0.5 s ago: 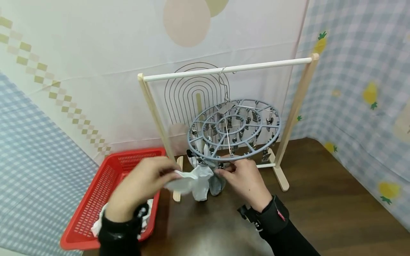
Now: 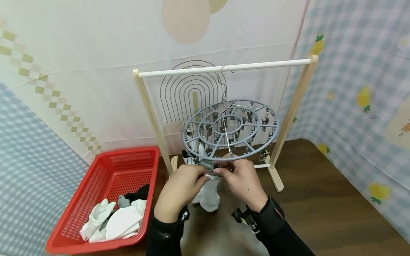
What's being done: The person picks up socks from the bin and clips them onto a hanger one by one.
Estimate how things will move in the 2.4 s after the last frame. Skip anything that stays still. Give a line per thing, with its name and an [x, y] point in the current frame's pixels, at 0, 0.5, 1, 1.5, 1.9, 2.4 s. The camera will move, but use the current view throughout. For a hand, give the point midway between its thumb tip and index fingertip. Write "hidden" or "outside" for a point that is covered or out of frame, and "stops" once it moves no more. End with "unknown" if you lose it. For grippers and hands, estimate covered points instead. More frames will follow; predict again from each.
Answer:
white sock: [209, 193] [213, 188] [210, 189] [203, 184] stops
left hand: [211, 177] [211, 171] [208, 172] [196, 170] [201, 159] [205, 157]
right hand: [217, 167] [219, 166] [219, 171] [263, 152] [258, 156] [244, 172]

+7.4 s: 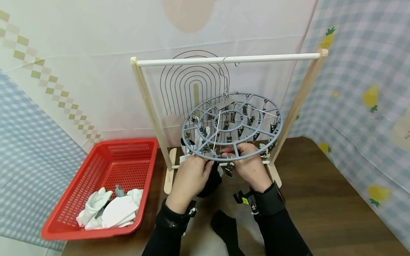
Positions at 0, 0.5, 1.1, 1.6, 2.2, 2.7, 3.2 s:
black sock: [211, 181] [211, 177] [219, 175] stops
black sock: [226, 230] [226, 230] [226, 230] [226, 230] [227, 234] [229, 231] [208, 200]
left hand: [215, 161] [211, 159] [207, 174] [219, 212] [215, 220] [223, 215] [211, 179]
right hand: [224, 152] [226, 149] [241, 160] [250, 154] [246, 157] [243, 158] [240, 158]

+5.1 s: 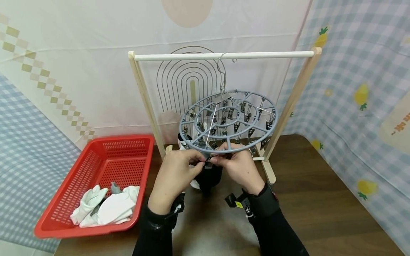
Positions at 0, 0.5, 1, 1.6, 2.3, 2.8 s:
black sock: [206, 180] [207, 179] [202, 175] [197, 175] stops
left hand: [206, 162] [201, 161] [188, 161] [198, 155] [203, 148] [208, 148]
right hand: [215, 158] [209, 169] [252, 143] [239, 148] [218, 160] [218, 145]

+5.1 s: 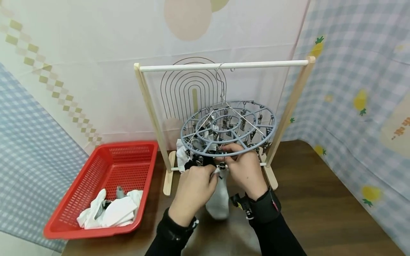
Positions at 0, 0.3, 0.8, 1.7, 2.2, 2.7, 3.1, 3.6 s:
white sock: [218, 197] [212, 186] [216, 185] [212, 181] [213, 178] stops
left hand: [216, 175] [211, 169] [214, 167] [210, 162] [210, 159] [210, 153] [197, 150] [168, 165]
right hand: [224, 152] [225, 152] [224, 151] [233, 157] [246, 157] [222, 171] [210, 161] [208, 162]

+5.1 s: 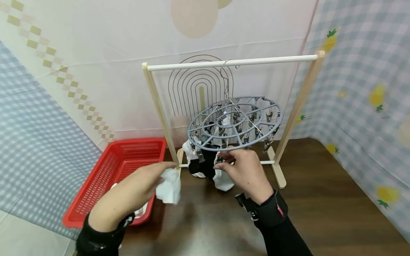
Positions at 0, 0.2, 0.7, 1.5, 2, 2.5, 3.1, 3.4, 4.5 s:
white sock: [168, 186] [198, 192] [210, 178] [211, 184] [213, 181] [211, 180] [201, 174] [207, 172] [207, 172]
left hand: [173, 173] [198, 180] [209, 167] [209, 163] [215, 161] [200, 166] [195, 158] [211, 150] [204, 146]

